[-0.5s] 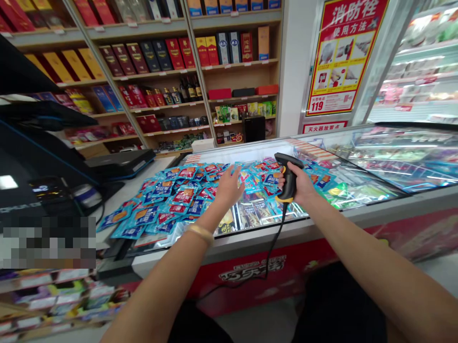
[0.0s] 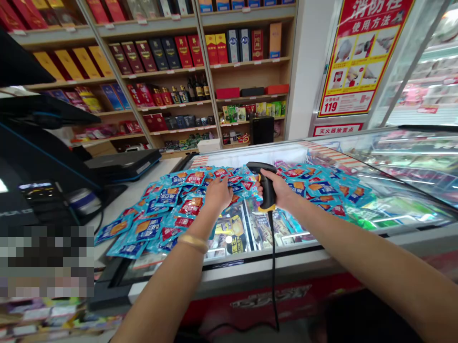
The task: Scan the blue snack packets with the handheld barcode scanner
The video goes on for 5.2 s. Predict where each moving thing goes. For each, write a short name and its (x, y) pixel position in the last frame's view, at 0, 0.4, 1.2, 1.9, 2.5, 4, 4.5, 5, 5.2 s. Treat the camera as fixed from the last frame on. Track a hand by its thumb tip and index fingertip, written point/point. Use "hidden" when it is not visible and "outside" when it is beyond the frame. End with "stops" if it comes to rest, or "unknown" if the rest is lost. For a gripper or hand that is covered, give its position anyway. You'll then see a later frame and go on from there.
black and yellow barcode scanner: (266, 185) (268, 193) (267, 196) (266, 199) (331, 177) (268, 190) (267, 195) stops
blue snack packet: hidden hidden (229, 174) (229, 173) (305, 180) hidden hidden hidden hidden
blue snack packet: hidden hidden hidden hidden hidden (230, 185) (228, 172) stops
left hand: (230, 189)/(228, 180) (224, 189)/(224, 193) (221, 175)/(226, 174) (221, 176)/(225, 171) (299, 185)/(303, 176) (226, 183)/(227, 190) (223, 170)/(226, 179) stops
right hand: (259, 172)/(259, 179) (259, 178)/(258, 186) (257, 180)/(255, 189) (254, 183)/(253, 192) (327, 162)/(322, 168) (260, 175)/(259, 182) (256, 179)/(254, 188) (254, 182)/(253, 191) (254, 182)/(253, 192)

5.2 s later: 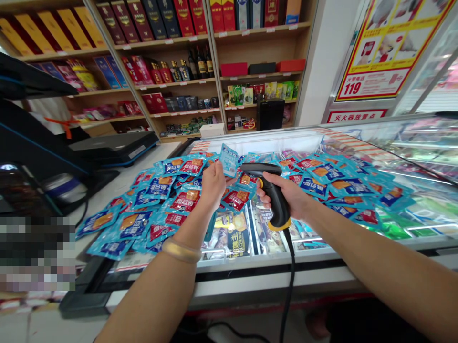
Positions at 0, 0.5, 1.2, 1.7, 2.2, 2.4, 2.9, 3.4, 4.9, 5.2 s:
black and yellow barcode scanner: (275, 194) (285, 183) (374, 172) (278, 178) (284, 184) (283, 185) (280, 192) (281, 190) (370, 164) (297, 168)
blue snack packet: (228, 160) (243, 159) (315, 169) hidden hidden hidden hidden hidden hidden hidden
blue snack packet: hidden hidden hidden (248, 181) (233, 183) (231, 165) (236, 169) (240, 172) (308, 162) hidden
left hand: (223, 158)/(225, 170) (241, 160)/(244, 169) (321, 182)/(317, 165) (252, 200)/(239, 174) (243, 196)/(245, 177) (226, 158)/(236, 160) (230, 161)/(238, 163) (238, 163)/(243, 167) (304, 174)/(298, 157) (257, 178)/(250, 168)
right hand: (261, 174)/(259, 186) (275, 163)/(273, 174) (371, 150)/(362, 159) (270, 158)/(268, 169) (275, 166)/(272, 174) (273, 166)/(271, 177) (269, 171)/(267, 183) (269, 169)/(268, 182) (366, 143)/(356, 153) (291, 148)/(287, 158)

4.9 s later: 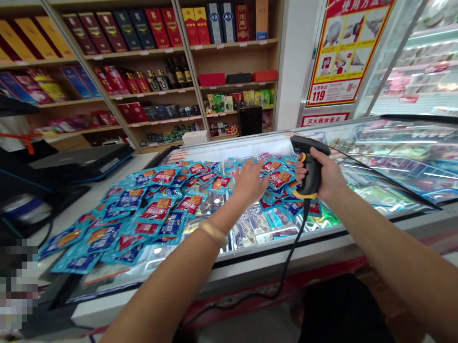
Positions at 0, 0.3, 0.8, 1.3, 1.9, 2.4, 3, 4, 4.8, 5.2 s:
black and yellow barcode scanner: (311, 166) (257, 173) (252, 184) (250, 188) (247, 194) (273, 174) (329, 169) (240, 188) (240, 194) (241, 194)
blue snack packet: hidden hidden (224, 185) (207, 170) (208, 170) (224, 158) (288, 173) hidden hidden hidden
blue snack packet: hidden hidden hidden hidden hidden hidden hidden (203, 201) (204, 181) (206, 182)
left hand: (267, 177)/(263, 162) (229, 184)/(223, 175) (227, 191)/(223, 180) (199, 172)/(207, 171) (198, 168)/(206, 170) (227, 166)/(227, 158) (291, 181)/(288, 169) (205, 208)/(202, 187) (198, 177)/(207, 175) (200, 176)/(208, 173)
right hand: (307, 149)/(301, 158) (251, 156)/(247, 165) (244, 168)/(241, 176) (240, 172)/(238, 181) (234, 178)/(234, 188) (265, 157)/(262, 166) (324, 151)/(320, 158) (231, 173)/(228, 182) (229, 176)/(228, 187) (229, 176)/(228, 186)

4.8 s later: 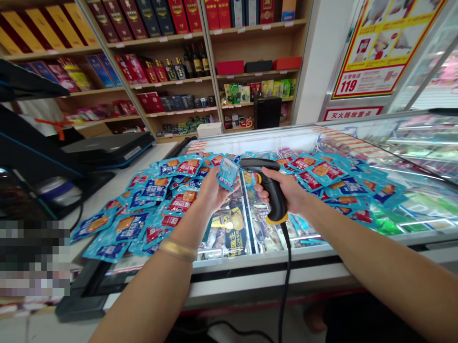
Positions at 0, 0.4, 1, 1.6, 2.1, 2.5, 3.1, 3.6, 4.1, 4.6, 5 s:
black and yellow barcode scanner: (273, 190) (273, 190) (318, 167) (384, 164) (283, 164) (267, 182) (269, 184) (267, 190) (268, 190) (308, 166) (337, 164)
blue snack packet: (228, 173) (230, 175) (263, 167) (315, 165) hidden hidden hidden hidden hidden hidden hidden
blue snack packet: hidden hidden hidden hidden hidden hidden (218, 165) (224, 173) (226, 173) (260, 162) hidden
left hand: (222, 168)/(230, 166) (224, 168)/(231, 165) (266, 163)/(264, 159) (320, 167)/(314, 160) (212, 161)/(196, 148) (213, 175)/(208, 166) (216, 151)/(226, 156) (220, 163)/(226, 162) (230, 173)/(233, 165) (277, 169)/(272, 159) (310, 187)/(294, 167)
right hand: (260, 170)/(258, 181) (259, 169)/(259, 181) (310, 145)/(305, 156) (381, 141)/(372, 150) (276, 143)/(273, 153) (258, 162)/(256, 172) (259, 166)/(256, 175) (254, 169)/(250, 181) (253, 169)/(252, 180) (300, 147)/(296, 156) (330, 145)/(326, 153)

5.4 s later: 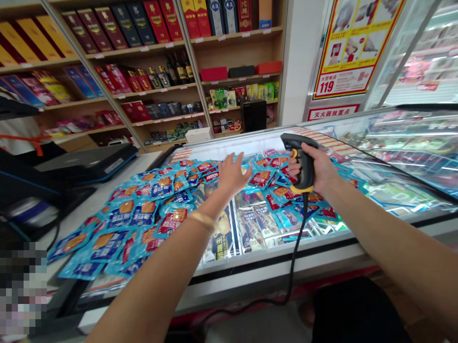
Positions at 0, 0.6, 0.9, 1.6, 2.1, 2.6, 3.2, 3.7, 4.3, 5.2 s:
black and yellow barcode scanner: (304, 163) (260, 174) (259, 179) (258, 184) (257, 187) (256, 189) (270, 176) (327, 169) (274, 164) (264, 182)
blue snack packet: hidden hidden hidden hidden (211, 170) (219, 173) (228, 171) (281, 177) hidden hidden
left hand: (253, 168)/(244, 154) (225, 166)/(217, 163) (232, 181)/(226, 172) (224, 191)/(217, 180) (210, 175)/(211, 180) (215, 177)/(217, 180) (227, 174)/(228, 168) (291, 184)/(284, 169) (243, 194)/(234, 183) (218, 172)/(216, 185)
right hand: (298, 145)/(293, 152) (251, 156)/(249, 165) (251, 161)/(248, 169) (249, 166)/(246, 175) (247, 168)/(245, 178) (245, 170)/(243, 180) (261, 158)/(259, 168) (323, 150)/(317, 159) (268, 144)/(266, 154) (255, 164)/(253, 173)

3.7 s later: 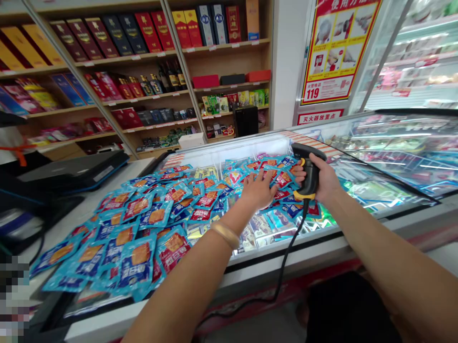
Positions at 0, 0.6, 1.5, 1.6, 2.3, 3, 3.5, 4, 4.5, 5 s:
black and yellow barcode scanner: (311, 171) (262, 167) (253, 185) (253, 185) (252, 186) (253, 184) (313, 173) (313, 180) (263, 219) (263, 222)
blue snack packet: hidden hidden (212, 182) (211, 182) (210, 170) (213, 170) (277, 171) (278, 174) hidden hidden
left hand: (279, 186)/(273, 172) (235, 197)/(227, 187) (210, 176)/(208, 189) (207, 174)/(207, 186) (215, 180)/(210, 175) (215, 180)/(213, 175) (272, 182)/(272, 169) (255, 192)/(251, 171) (214, 205)/(215, 198) (211, 207)/(215, 198)
right hand: (306, 153)/(302, 161) (256, 149)/(254, 158) (245, 167)/(243, 177) (244, 168)/(242, 177) (242, 169)/(240, 179) (242, 166)/(241, 177) (308, 157)/(303, 164) (306, 162)/(302, 171) (253, 197)/(251, 208) (252, 201)/(250, 213)

